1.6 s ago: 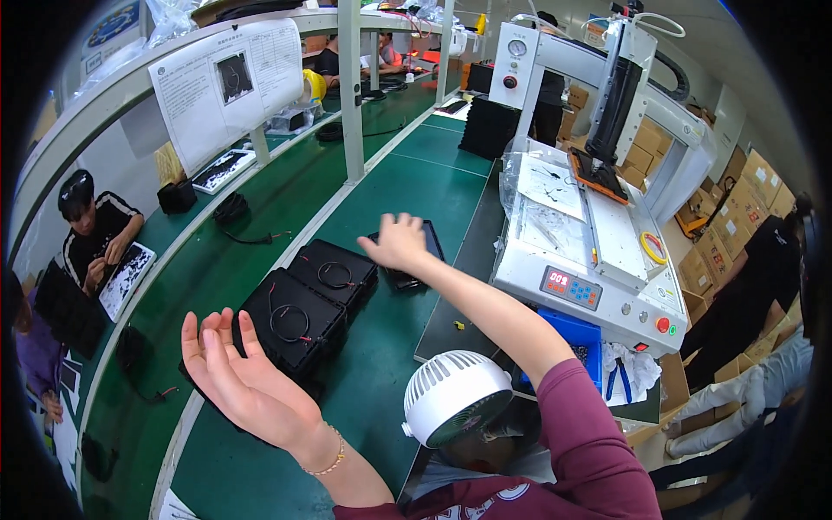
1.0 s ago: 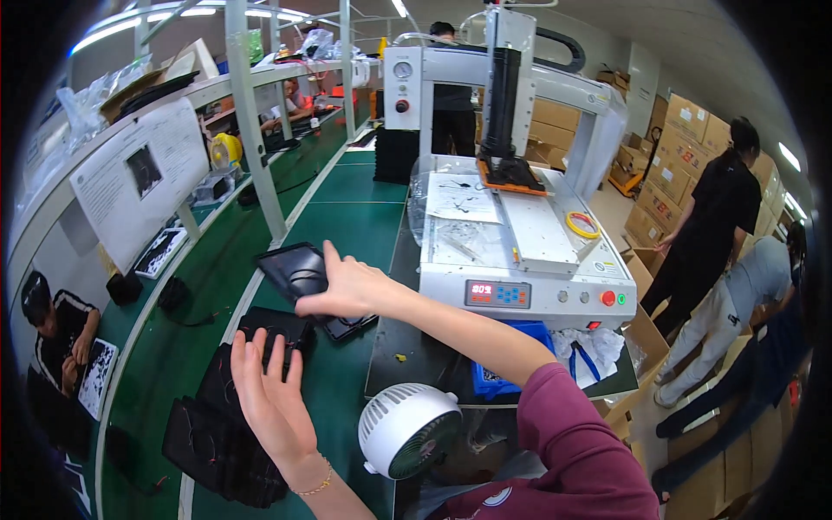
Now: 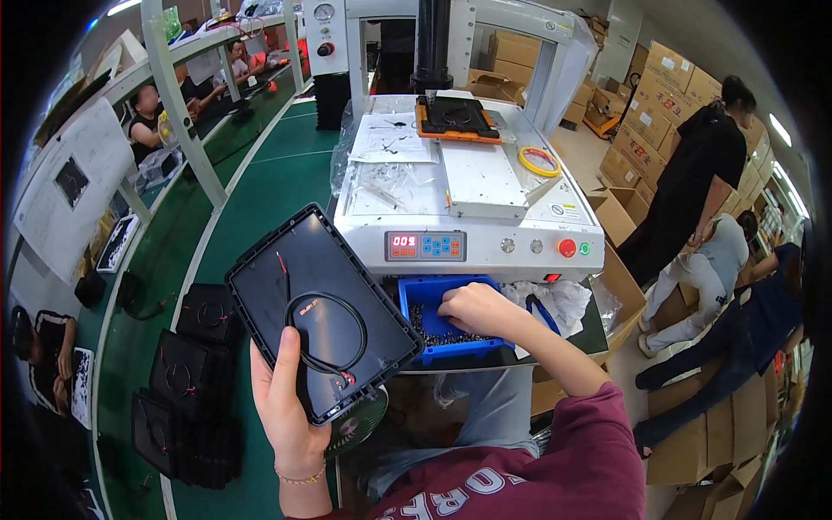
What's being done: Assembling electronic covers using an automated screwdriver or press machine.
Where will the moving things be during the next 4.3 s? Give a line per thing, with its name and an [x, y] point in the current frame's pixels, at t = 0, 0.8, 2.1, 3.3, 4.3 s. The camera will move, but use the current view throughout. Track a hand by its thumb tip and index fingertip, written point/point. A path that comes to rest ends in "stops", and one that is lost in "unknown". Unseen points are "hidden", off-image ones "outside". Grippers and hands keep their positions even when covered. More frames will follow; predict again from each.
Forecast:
black plastic cover with coiled cable: [324, 312] [354, 323] [326, 315] [613, 191] [466, 147]
black plastic cover with coiled cable: [456, 114] [456, 114] [456, 114] [467, 151] [298, 182]
left hand: [284, 331]/[283, 303] [326, 337]/[320, 310] [311, 348]/[303, 309] [501, 152]/[425, 120] [335, 185]/[249, 163]
right hand: [457, 319]/[449, 313] [460, 348]/[451, 337] [360, 406]/[365, 252] [601, 211]/[631, 169] [423, 148]/[473, 119]

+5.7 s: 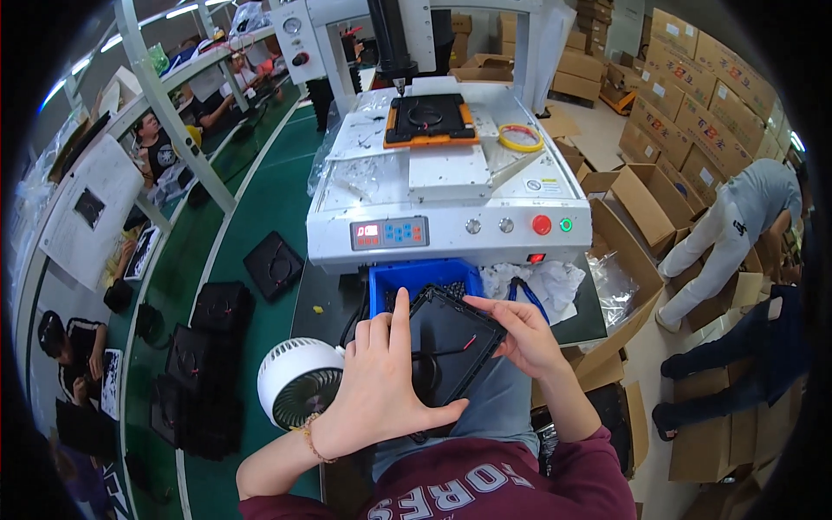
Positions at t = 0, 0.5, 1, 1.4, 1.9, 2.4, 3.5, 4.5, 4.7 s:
black plastic cover with coiled cable: [442, 348] [451, 389] [459, 390] [372, 342] [378, 346] [373, 353] [354, 372] outside outside
left hand: [461, 402]/[397, 294] [387, 350]/[468, 359] [413, 357]/[492, 356] [309, 341]/[402, 292] [326, 360]/[395, 295] [324, 381]/[381, 298] [297, 418]/[349, 317] outside outside
right hand: [498, 303]/[469, 298] [509, 331]/[485, 320] [492, 379]/[487, 369] [552, 416]/[544, 402] [463, 419]/[451, 401] [446, 414]/[451, 414] [427, 406]/[422, 397] [411, 386]/[396, 384] [439, 373]/[422, 367]

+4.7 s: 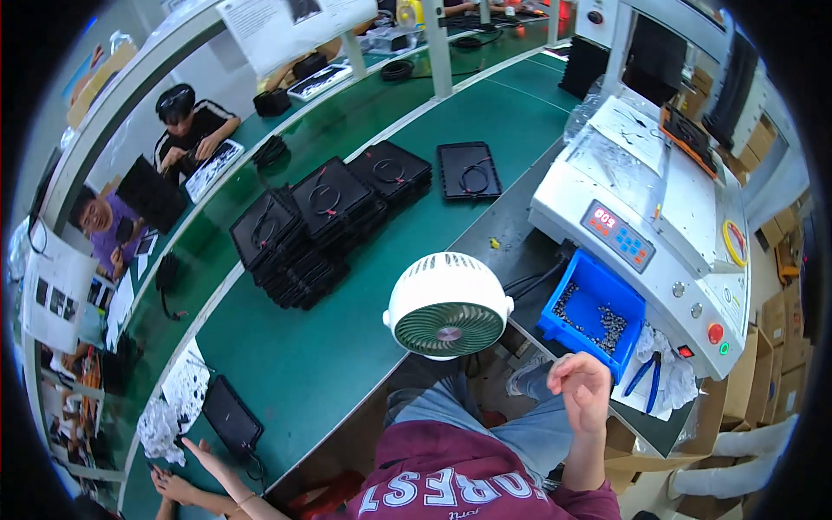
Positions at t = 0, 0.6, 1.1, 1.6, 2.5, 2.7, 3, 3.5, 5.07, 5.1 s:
black plastic cover with coiled cable: [468, 172] [468, 172] [466, 169] [469, 155] [527, 247] [531, 255] [528, 255] [527, 254] [736, 349] [740, 353]
left hand: [181, 437]/[198, 430] [442, 169]/[437, 194] [443, 172]/[434, 178] [440, 164]/[448, 156] [499, 283]/[493, 218] [508, 293]/[501, 229] [509, 299]/[503, 239] [505, 293]/[500, 237] [638, 119]/[617, 140] [644, 122]/[620, 141]
right hand: [577, 391]/[559, 371] [608, 321]/[602, 306] [578, 297]/[580, 297] [580, 312]/[585, 309] [586, 367]/[590, 353] [565, 364]/[562, 348] [544, 361]/[539, 340] [535, 358]/[534, 335] [687, 396]/[755, 328] [691, 399]/[759, 333]

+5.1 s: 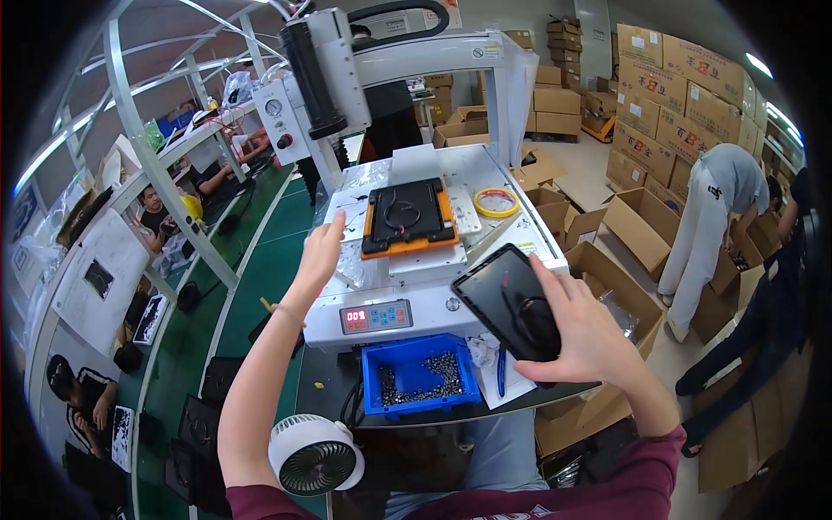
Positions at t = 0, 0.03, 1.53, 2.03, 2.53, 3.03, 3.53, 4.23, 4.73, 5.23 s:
black plastic cover with coiled cable: [407, 214] [407, 214] [260, 290] [310, 342] [377, 388] [438, 434] [449, 467] [348, 434] [358, 429] [365, 433]
black plastic cover with coiled cable: [514, 307] [523, 303] [414, 212] [410, 219] stops
left hand: [340, 215]/[347, 237] [348, 211]/[351, 234] [282, 292]/[222, 262] [341, 357]/[271, 286] [412, 414]/[330, 318] [430, 455]/[381, 385] [389, 439]/[483, 435] [302, 439]/[374, 390] [323, 456]/[369, 391] unknown
right hand: [521, 366]/[539, 258] [529, 364]/[548, 256] [377, 221]/[414, 179] [538, 299]/[549, 275] [533, 318]/[542, 294] [507, 390]/[487, 364] [495, 411]/[483, 389] [530, 486]/[518, 471] [450, 487]/[447, 476] [441, 471]/[442, 469]

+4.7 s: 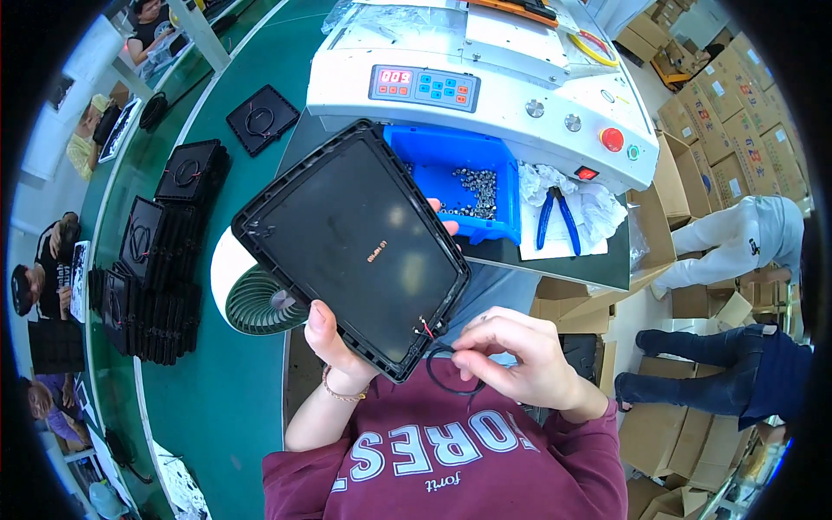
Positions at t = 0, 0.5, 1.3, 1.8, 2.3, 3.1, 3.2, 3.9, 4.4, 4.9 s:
black plastic cover with coiled cable: [354, 250] [352, 256] [355, 276] [174, 430] outside outside outside hidden hidden hidden
black plastic cover with coiled cable: [263, 120] [263, 120] [263, 120] [263, 120] [263, 120] [263, 120] [263, 120] [253, 122] [192, 117] [270, 173]
right hand: [460, 363]/[461, 348] [452, 337]/[454, 334] [450, 333]/[442, 315] [435, 330]/[375, 294] [400, 316]/[381, 308] [545, 274]/[524, 270] [563, 281]/[549, 279] [469, 185]/[466, 180] [462, 178]/[461, 174] [397, 287]/[385, 272]

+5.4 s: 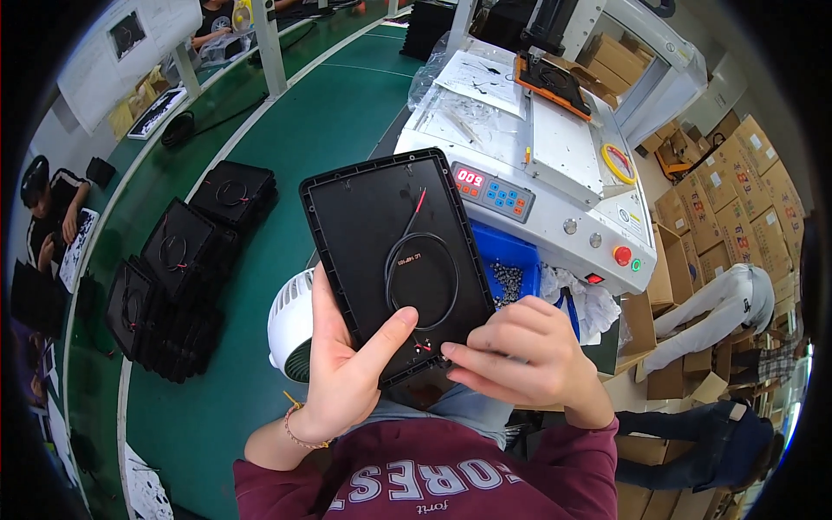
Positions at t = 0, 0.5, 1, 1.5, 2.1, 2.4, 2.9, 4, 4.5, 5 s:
black plastic cover with coiled cable: [553, 84] [553, 84] [553, 84] [553, 84] [553, 84] [553, 84] [560, 124] [515, 67] [413, 108] [458, 199]
black plastic cover with coiled cable: [399, 264] [404, 267] [420, 277] [530, 291] [566, 291] [585, 298] [646, 344] [630, 131] [573, 119] [609, 128]
left hand: [408, 313]/[356, 235] [402, 300]/[371, 242] [411, 314]/[379, 256] [283, 493]/[376, 454] unknown
right hand: [462, 368]/[458, 353] [457, 347]/[450, 346] [428, 378]/[488, 225] [508, 366]/[576, 234] [534, 356]/[600, 247] [554, 359]/[625, 256] [589, 399]/[653, 320] [559, 132]/[611, 109] [524, 94]/[569, 91] [618, 289]/[637, 272]

